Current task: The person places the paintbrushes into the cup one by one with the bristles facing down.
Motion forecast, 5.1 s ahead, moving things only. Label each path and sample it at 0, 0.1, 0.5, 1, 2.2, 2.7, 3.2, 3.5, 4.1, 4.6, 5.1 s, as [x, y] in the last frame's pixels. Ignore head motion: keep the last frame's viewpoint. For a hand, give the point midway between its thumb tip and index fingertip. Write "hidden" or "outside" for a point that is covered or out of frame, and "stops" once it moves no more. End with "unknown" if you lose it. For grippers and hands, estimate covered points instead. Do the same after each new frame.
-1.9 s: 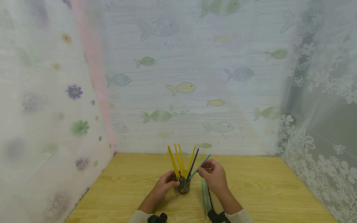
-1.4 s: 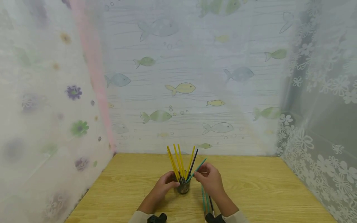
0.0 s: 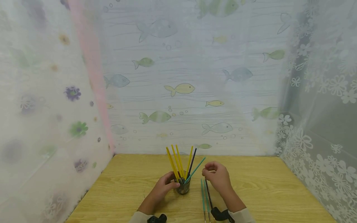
dark paintbrush: [210, 199] [210, 199] [210, 199] [210, 199] [210, 199] [210, 199] [212, 199] [213, 198] [215, 198] [215, 197] [221, 192]
right hand: [202, 168] [204, 168] [214, 167] [223, 168] [212, 189] [209, 190] [210, 190] [209, 192] [211, 193] [211, 192] [217, 182]

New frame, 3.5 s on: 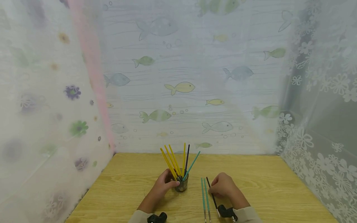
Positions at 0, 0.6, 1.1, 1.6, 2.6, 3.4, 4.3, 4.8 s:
dark paintbrush: [213, 197] [215, 196] [215, 196] [221, 190] [219, 176] [208, 162] [196, 170] [193, 174]
right hand: [209, 191] [211, 192] [212, 190] [217, 180] [220, 166] [212, 156] [197, 164] [193, 169]

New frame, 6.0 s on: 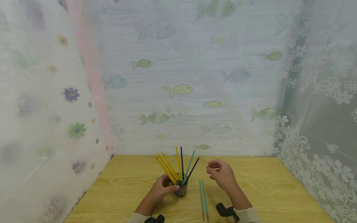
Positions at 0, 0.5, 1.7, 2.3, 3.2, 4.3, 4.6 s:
teal paintbrush: [205, 201] [205, 201] [205, 201] [206, 201] [207, 201] [212, 200] [214, 198]
right hand: [205, 166] [215, 168] [205, 189] [204, 193] [205, 192] [209, 193] [211, 192]

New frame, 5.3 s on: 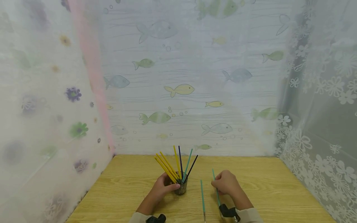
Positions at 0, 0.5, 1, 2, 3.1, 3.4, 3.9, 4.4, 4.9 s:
teal paintbrush: [217, 191] [216, 187] [215, 181] [203, 166] [191, 176] [190, 177] [190, 178] [190, 177] [190, 174]
right hand: [214, 184] [211, 177] [210, 173] [203, 162] [189, 173] [188, 174] [188, 175] [191, 174] [197, 182]

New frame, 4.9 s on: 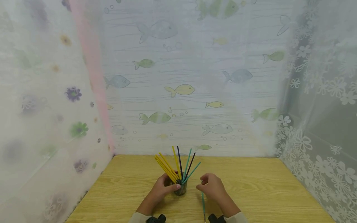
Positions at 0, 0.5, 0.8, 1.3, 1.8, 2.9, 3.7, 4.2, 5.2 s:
teal paintbrush: [204, 201] [204, 201] [204, 201] [203, 202] [206, 200] [213, 196] [208, 188] [201, 175] [192, 172]
right hand: [197, 183] [203, 187] [206, 191] [200, 199] [205, 199] [211, 193] [205, 185] [199, 171] [190, 170]

